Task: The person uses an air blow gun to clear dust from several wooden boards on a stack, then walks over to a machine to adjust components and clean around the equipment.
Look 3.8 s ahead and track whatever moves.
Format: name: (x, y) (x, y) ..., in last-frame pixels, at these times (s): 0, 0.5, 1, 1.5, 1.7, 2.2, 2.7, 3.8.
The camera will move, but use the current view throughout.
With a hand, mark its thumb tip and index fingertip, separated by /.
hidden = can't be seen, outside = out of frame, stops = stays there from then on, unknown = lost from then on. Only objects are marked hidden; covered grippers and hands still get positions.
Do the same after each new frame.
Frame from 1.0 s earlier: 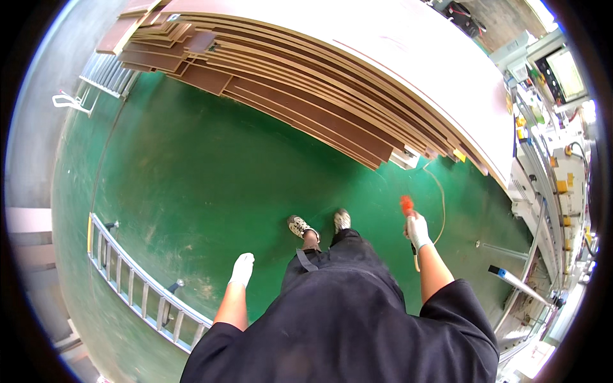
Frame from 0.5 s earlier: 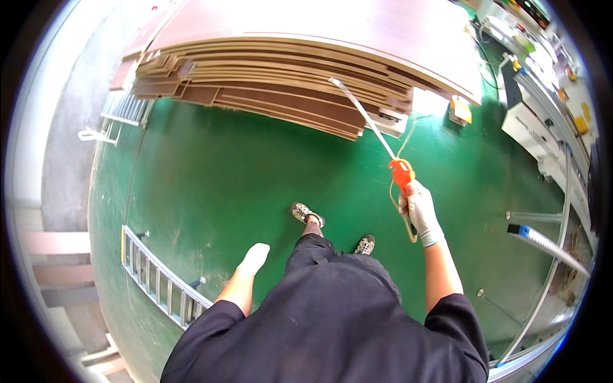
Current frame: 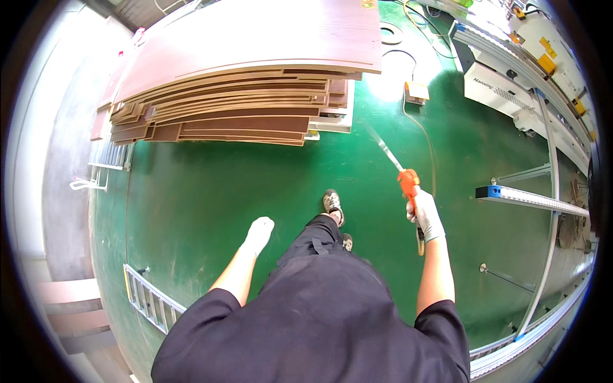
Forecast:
orange air blow gun with long metal nozzle: (409, 183) (429, 138) (510, 78) (469, 50) (460, 40) (455, 2) (431, 30) hidden
left hand: (272, 223)/(269, 222) (250, 88)/(230, 86) (253, 74)/(239, 94) (327, 100)/(334, 109) (330, 98)/(330, 118) (261, 91)/(237, 95) (274, 28)/(256, 30) (295, 7)/(279, 4)
right hand: (413, 186)/(404, 199) (441, 138)/(436, 154) (517, 72)/(515, 89) (475, 39)/(478, 59) (464, 30)/(469, 46) outside/(465, 13) (436, 25)/(440, 37) outside

